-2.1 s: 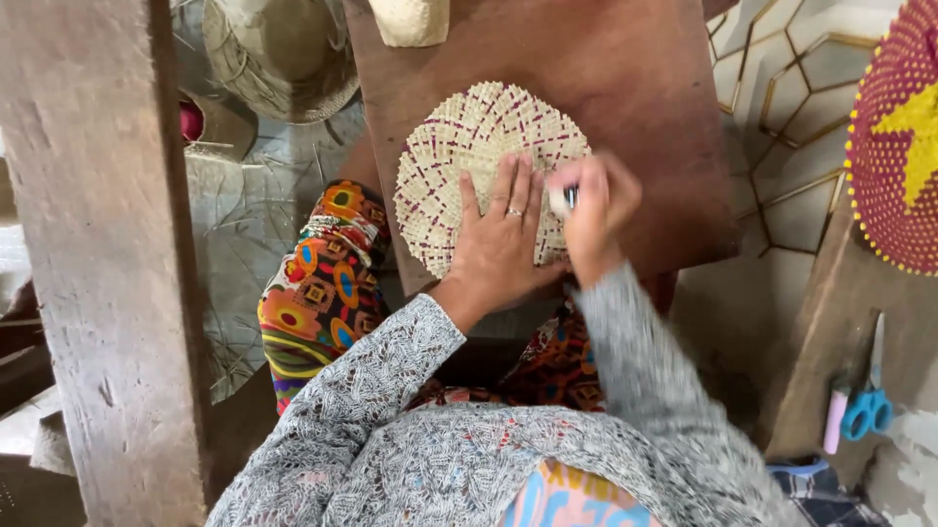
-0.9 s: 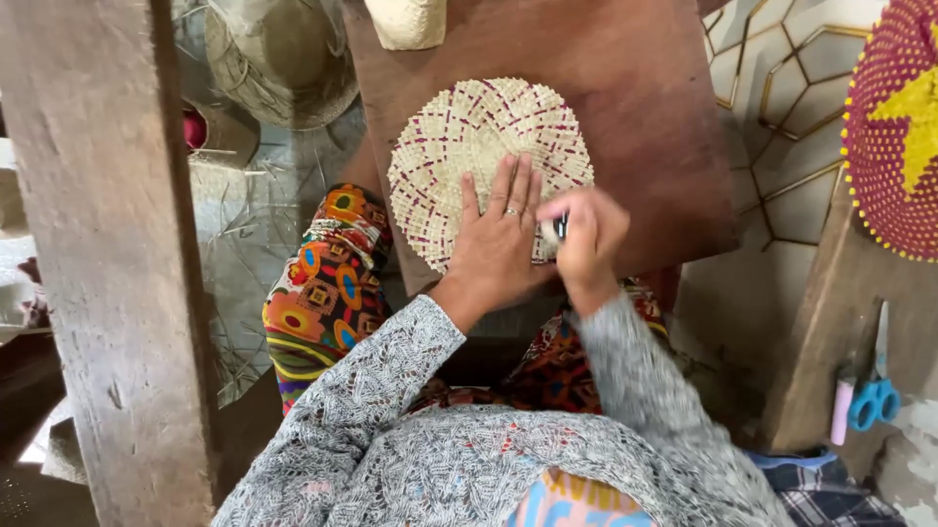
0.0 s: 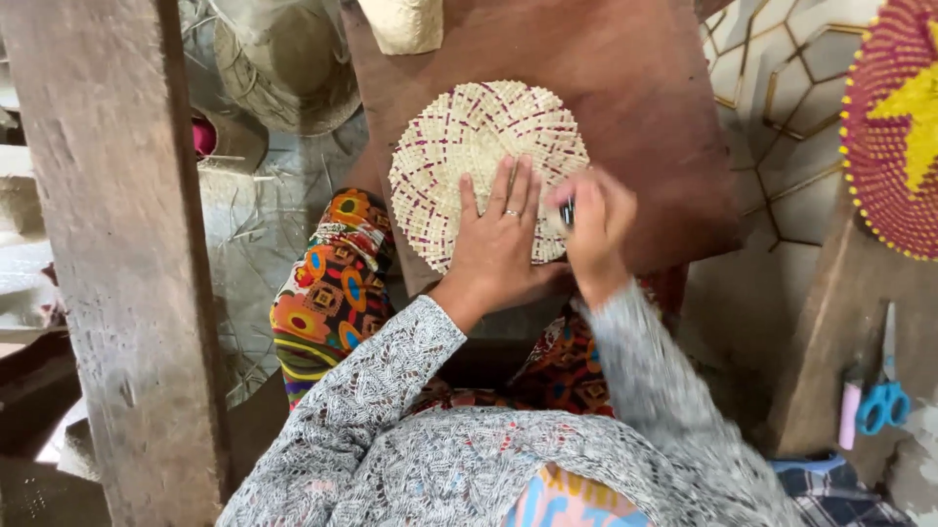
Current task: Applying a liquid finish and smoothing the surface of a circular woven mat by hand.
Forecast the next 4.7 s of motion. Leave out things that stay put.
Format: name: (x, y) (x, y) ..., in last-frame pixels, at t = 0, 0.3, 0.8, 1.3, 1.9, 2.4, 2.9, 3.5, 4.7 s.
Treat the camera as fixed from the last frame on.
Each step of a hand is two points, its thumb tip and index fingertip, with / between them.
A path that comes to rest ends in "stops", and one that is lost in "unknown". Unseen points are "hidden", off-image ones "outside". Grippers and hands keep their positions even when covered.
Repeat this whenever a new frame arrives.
round cream woven mat with purple pattern: (490, 180) (487, 177) (490, 185) (491, 183) (492, 185) (492, 180) (493, 190) (495, 186) (529, 190)
small dark bottle with cream-colored end: (564, 212) (559, 138) (567, 183) (562, 191) (567, 149) (561, 129) (564, 237) (564, 227) (544, 180)
left hand: (568, 273)/(536, 177) (566, 280)/(537, 176) (563, 275)/(539, 179) (570, 271)/(539, 178) (571, 272)/(539, 176) (575, 262)/(542, 169) (566, 266)/(541, 169) (570, 262)/(541, 165) (522, 294)/(547, 271)
right hand: (579, 168)/(555, 198) (578, 96)/(553, 129) (592, 150)/(556, 177) (587, 154)/(553, 185) (591, 115)/(562, 147) (579, 98)/(558, 126) (594, 197)/(555, 220) (584, 193)/(552, 207) (561, 146)/(531, 174)

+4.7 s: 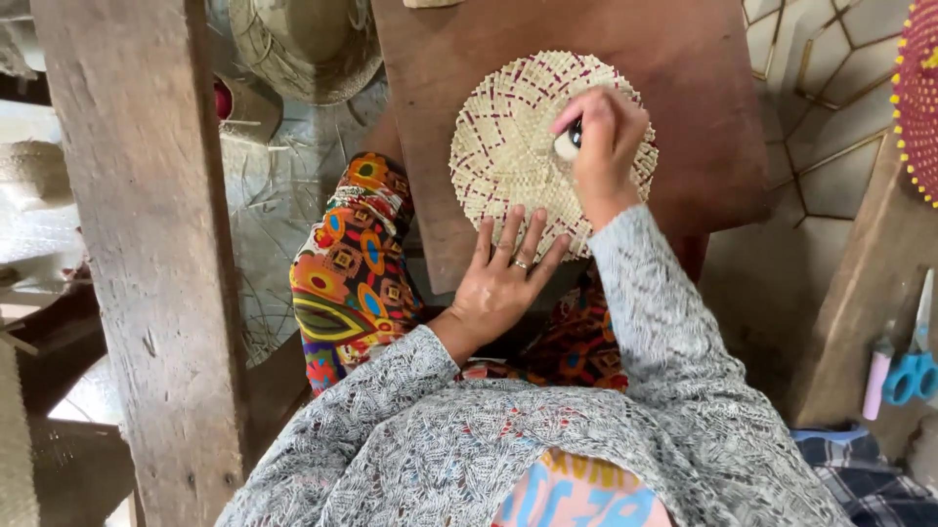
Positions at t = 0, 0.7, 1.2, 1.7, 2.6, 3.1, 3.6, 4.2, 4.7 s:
round cream woven mat with purple pattern: (554, 154) (561, 164) (548, 164) (549, 151) (541, 144) (543, 149) (537, 155) (536, 150) (530, 152)
small dark bottle with cream-colored end: (572, 141) (575, 152) (548, 192) (561, 170) (556, 169) (569, 213) (550, 187) (551, 163) (495, 218)
left hand: (542, 261)/(569, 237) (531, 287)/(536, 231) (506, 253)/(518, 220) (533, 297)/(540, 241) (538, 275)/(560, 247) (521, 265)/(533, 239) (519, 272)/(536, 244) (484, 250)/(505, 226) (491, 252)/(503, 230)
right hand: (592, 103)/(558, 135) (593, 112)/(560, 145) (560, 164)/(536, 188) (572, 130)/(545, 160) (574, 130)/(543, 160) (582, 172)/(555, 199) (567, 148)/(541, 173) (573, 130)/(538, 155) (510, 166)/(494, 195)

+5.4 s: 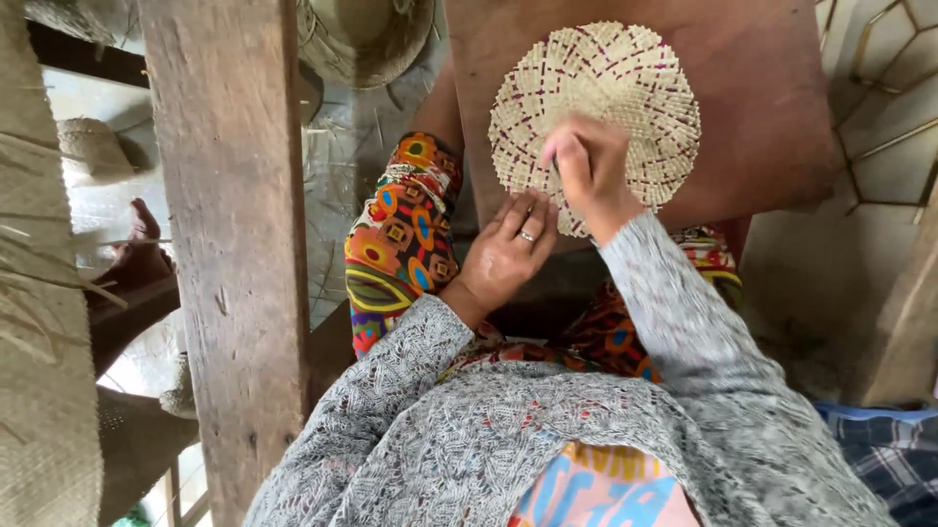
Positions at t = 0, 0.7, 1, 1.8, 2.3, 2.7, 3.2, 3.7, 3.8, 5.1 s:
round cream woven mat with purple pattern: (595, 129) (595, 131) (604, 134) (598, 137) (603, 137) (597, 150) (590, 154) (640, 165) (731, 122) (619, 122)
small dark bottle with cream-colored end: (555, 165) (573, 143) (605, 144) (620, 168) (581, 167) (738, 104) (691, 150) (839, 244) (888, 288) (730, 79)
left hand: (550, 226)/(556, 212) (545, 232)/(560, 212) (588, 295)/(609, 233) (571, 257)/(585, 196) (583, 239)/(587, 199) (581, 271)/(589, 210) (623, 272)/(637, 181) (633, 226)/(669, 196) (664, 189)/(678, 144) (653, 218)/(655, 144)
right hand: (557, 138)/(546, 165) (561, 119)/(551, 144) (628, 98)/(592, 129) (645, 131)/(606, 157) (622, 119)/(585, 145) (785, 56)/(715, 83) (731, 115)/(676, 151) (890, 202)/(835, 214) outside/(891, 261) (769, 34)/(720, 75)

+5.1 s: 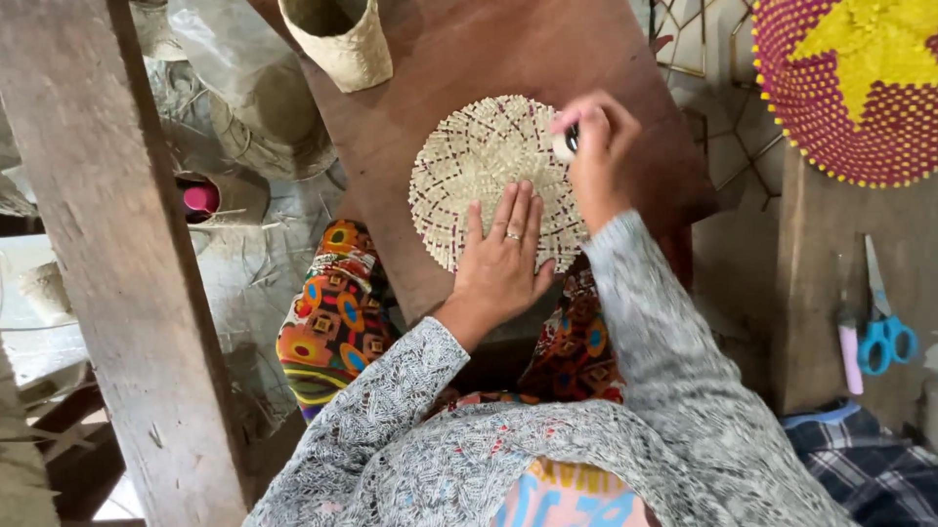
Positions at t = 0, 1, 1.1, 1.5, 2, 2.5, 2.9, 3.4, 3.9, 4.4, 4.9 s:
round cream woven mat with purple pattern: (501, 187) (498, 184) (497, 186) (495, 181) (484, 197) (468, 185) stops
small dark bottle with cream-colored end: (567, 143) (555, 138) (559, 147) (544, 127) (536, 226) (535, 197) (481, 209) (482, 200) (520, 197) (497, 240) (501, 230)
left hand: (555, 266)/(539, 200) (559, 257)/(535, 193) (557, 256)/(528, 192) (548, 266)/(520, 194) (544, 269)/(510, 191) (485, 253)/(462, 191) (527, 282)/(479, 217) (526, 279)/(481, 216) (495, 246)/(468, 201) (510, 263)/(462, 212) (509, 266)/(463, 212)
right hand: (581, 104)/(561, 140) (572, 108)/(548, 136) (575, 114)/(548, 142) (554, 89)/(533, 127) (551, 185)/(524, 211) (549, 158)/(530, 187) (488, 174)/(473, 204) (488, 162)/(475, 195) (529, 162)/(511, 190) (503, 201)/(486, 225) (500, 192)/(485, 217)

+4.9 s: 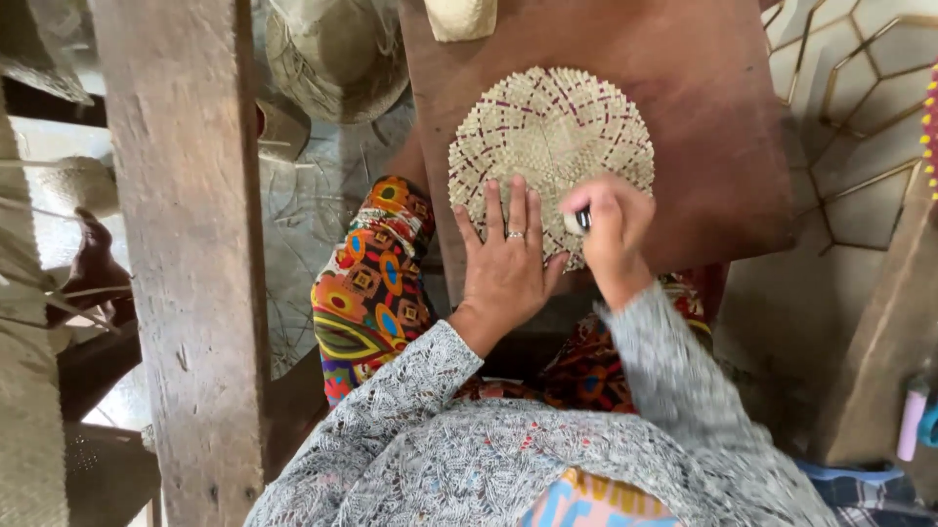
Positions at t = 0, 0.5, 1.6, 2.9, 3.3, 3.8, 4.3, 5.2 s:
round cream woven mat with purple pattern: (551, 170) (555, 168) (559, 179) (560, 177) (562, 178) (559, 176) (559, 178) (579, 201)
small dark bottle with cream-colored end: (579, 221) (579, 210) (572, 172) (573, 179) (583, 178) (576, 176) (569, 174) (607, 276)
left hand: (567, 258)/(533, 194) (569, 258)/(535, 192) (574, 252)/(533, 171) (572, 260)/(538, 173) (574, 260)/(539, 175) (572, 254)/(537, 171) (570, 258)/(537, 172) (589, 275)/(578, 183)
right hand: (590, 181)/(563, 204) (587, 171)/(563, 199) (589, 134)/(558, 166) (586, 142)/(560, 170) (610, 141)/(573, 168) (588, 134)/(560, 169) (578, 128)/(553, 164) (636, 240)/(595, 257)

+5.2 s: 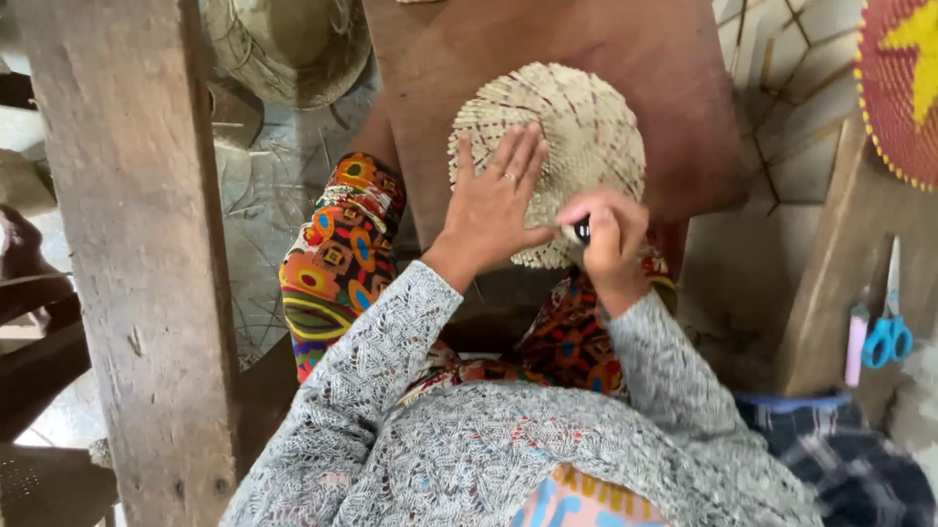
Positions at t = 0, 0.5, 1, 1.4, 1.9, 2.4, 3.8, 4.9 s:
round cream woven mat with purple pattern: (547, 164) (550, 161) (553, 161) (553, 161) (555, 162) (559, 159) (551, 146) (552, 144)
small dark bottle with cream-colored end: (579, 230) (574, 217) (571, 214) (576, 219) (572, 221) (577, 211) (576, 165) (593, 133)
left hand: (560, 236)/(546, 146) (558, 235)/(549, 140) (557, 235)/(552, 141) (559, 234)/(554, 140) (564, 237)/(558, 135) (564, 236)/(560, 135) (581, 220)/(561, 117) (578, 217)/(553, 108)
right hand: (605, 190)/(566, 213) (598, 169)/(562, 208) (593, 179)/(556, 198) (604, 178)/(565, 201) (593, 186)/(559, 203) (598, 178)/(564, 195) (594, 131)/(567, 160) (620, 98)/(582, 124)

